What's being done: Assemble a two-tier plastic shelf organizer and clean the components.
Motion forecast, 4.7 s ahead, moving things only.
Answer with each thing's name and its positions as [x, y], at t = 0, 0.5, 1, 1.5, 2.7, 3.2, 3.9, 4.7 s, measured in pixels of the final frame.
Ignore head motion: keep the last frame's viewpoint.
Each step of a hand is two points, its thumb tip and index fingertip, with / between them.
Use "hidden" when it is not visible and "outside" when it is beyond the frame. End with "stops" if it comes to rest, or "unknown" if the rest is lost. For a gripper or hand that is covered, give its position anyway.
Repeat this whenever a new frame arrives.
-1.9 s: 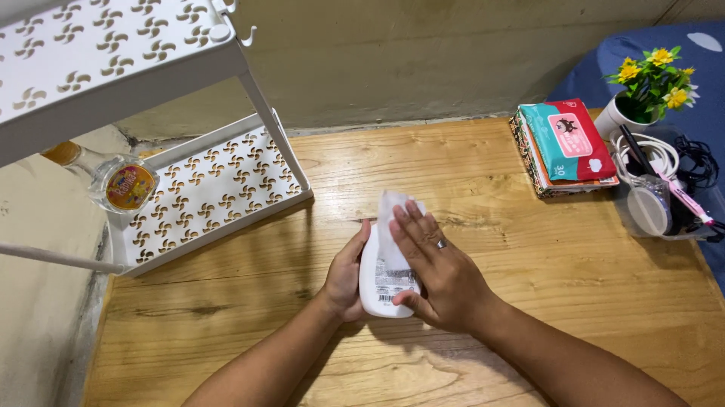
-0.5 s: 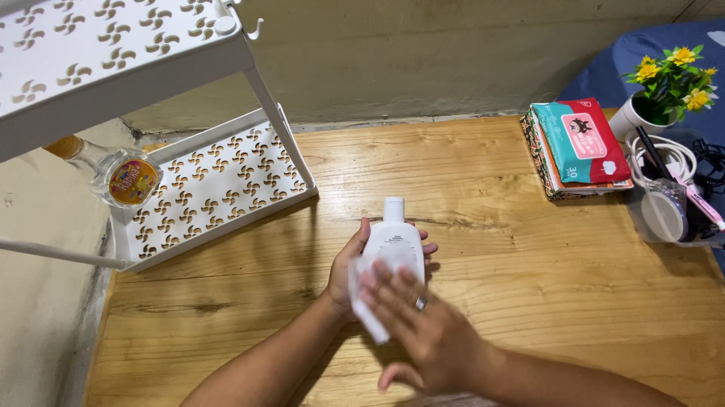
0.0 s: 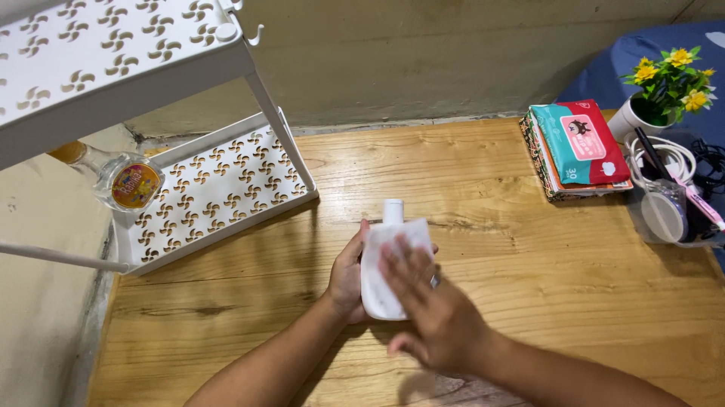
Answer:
white lotion bottle: [391, 266] [387, 263] [389, 231] [382, 222] [411, 294] [420, 292] [411, 281] [439, 294]
white wet wipe: [394, 254] [397, 244] [436, 231] [428, 231] [419, 257] [444, 231] [422, 240] [452, 244]
left hand: [360, 221]/[415, 228] [362, 218]/[411, 225] [363, 218]/[383, 215] [357, 221]/[372, 212] [399, 268]/[410, 269] [401, 259]/[430, 260] [424, 282]/[428, 250] [446, 313]/[445, 280]
right hand: [385, 348]/[386, 259] [385, 326]/[395, 243] [431, 256]/[436, 224] [417, 278]/[430, 225] [427, 296]/[413, 220] [433, 243]/[404, 246] [420, 263]/[423, 210] [453, 221]/[458, 247]

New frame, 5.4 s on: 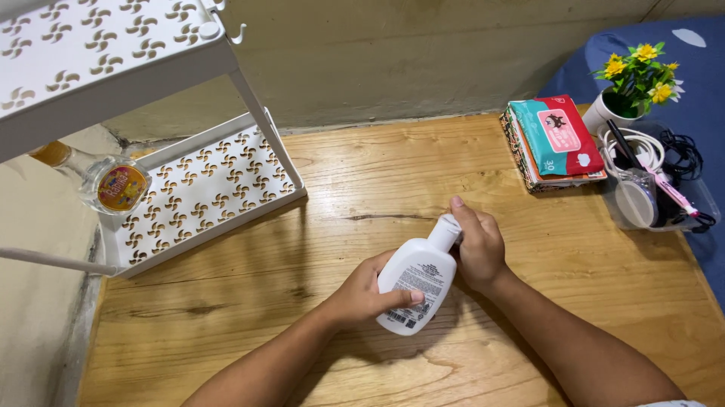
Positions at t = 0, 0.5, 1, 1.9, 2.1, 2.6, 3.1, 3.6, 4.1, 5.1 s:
white lotion bottle: [419, 280] [378, 239] [247, 233] [128, 188] [126, 187] [109, 185] [105, 184] [128, 208] stops
white wet wipe: [433, 220] [434, 210] [432, 212] [424, 213] [424, 212] [422, 211] [421, 213] [461, 192] [491, 198] [506, 214]
left hand: [419, 298]/[424, 266] [358, 247]/[379, 212] [271, 254]/[283, 201] [178, 182]/[92, 180] [168, 183]/[81, 188] [156, 178]/[52, 189] [182, 185]/[76, 189] [292, 224]/[257, 204] [362, 250]/[349, 218] [357, 249]/[352, 222]
right hand: [460, 201]/[449, 233] [421, 209]/[427, 192] [423, 208]/[429, 195] [426, 210]/[430, 197] [426, 209]/[430, 198] [425, 209]/[429, 197] [421, 212]/[428, 196] [449, 222]/[440, 175] [455, 221]/[453, 215] [514, 173]/[547, 143]

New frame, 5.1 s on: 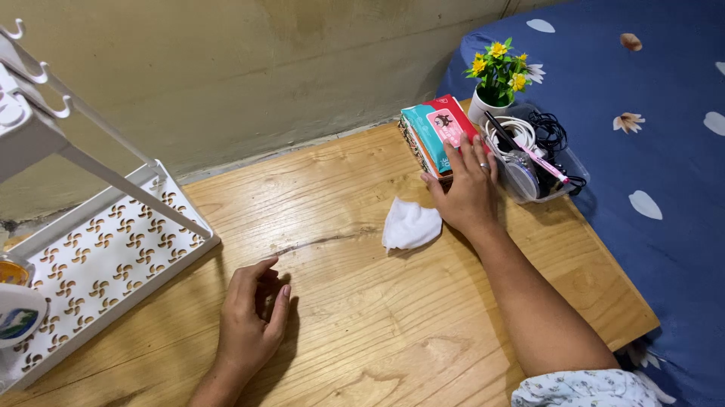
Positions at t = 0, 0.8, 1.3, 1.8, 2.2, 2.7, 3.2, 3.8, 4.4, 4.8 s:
white wet wipe: [410, 225] [410, 225] [410, 225] [410, 225] [410, 225] [410, 225] [410, 225] [410, 225] [410, 225] [366, 225]
teal and red wet wipes pack: [442, 131] [410, 139] [353, 183] [352, 180] [344, 191] [323, 183] stops
orange and white receipt book: [431, 165] [431, 165] [431, 165] [431, 165] [431, 165] [431, 165] [440, 142] [375, 164] [306, 284] [317, 286]
left hand: [286, 287]/[275, 260] [297, 284]/[294, 269] [305, 287]/[301, 272] [302, 289]/[301, 271] [303, 291]/[301, 274] [304, 295]/[303, 276] [304, 294]/[302, 275] [307, 289]/[309, 269] [305, 301]/[302, 277] [307, 306]/[303, 271]
right hand: [426, 176]/[448, 143] [422, 172]/[424, 165] [356, 226]/[354, 216] [369, 219]/[370, 206] [359, 228]/[355, 203] [343, 216]/[340, 193] [441, 190]/[444, 157] [418, 199]/[409, 175] [351, 281]/[349, 266] [382, 230]/[374, 221]

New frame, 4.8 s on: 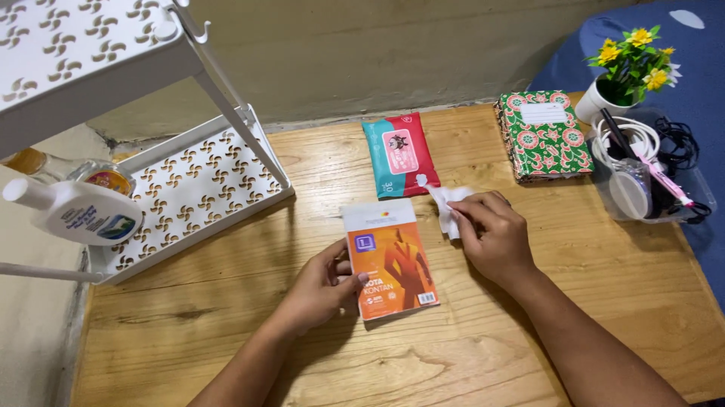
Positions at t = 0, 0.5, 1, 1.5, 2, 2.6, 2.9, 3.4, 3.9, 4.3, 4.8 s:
white wet wipe: [450, 208] [403, 212] [375, 234] [371, 282] [370, 285] [383, 269] [386, 264] [382, 278] [382, 252] [376, 258] [382, 261]
left hand: [365, 275]/[365, 240] [367, 275]/[378, 242] [366, 273]/[378, 241] [366, 276]/[377, 242] [364, 274]/[376, 241] [362, 275]/[372, 237] [365, 269]/[376, 241] stops
right hand: [456, 217]/[449, 207] [395, 268]/[387, 223] [372, 315]/[375, 234] [377, 364]/[365, 269] [380, 379]/[367, 285] [397, 352]/[382, 272] [387, 346]/[384, 257] [384, 344]/[378, 265] [379, 311]/[374, 241] [376, 323]/[368, 254] [382, 319]/[376, 250]

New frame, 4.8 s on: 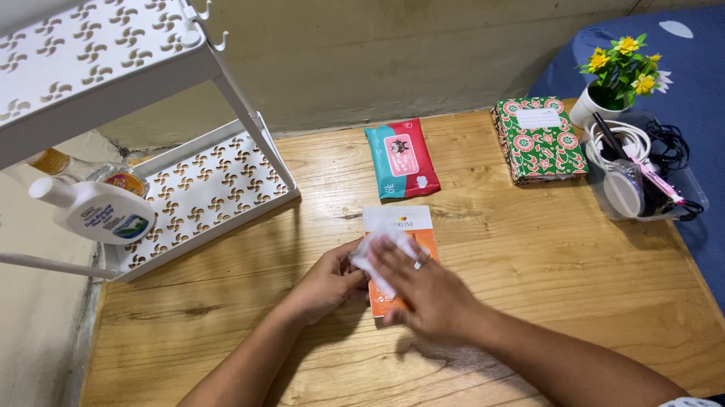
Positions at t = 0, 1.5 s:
white wet wipe: [382, 256] [390, 272]
right hand: [383, 313]/[377, 247] [391, 327]/[384, 272]

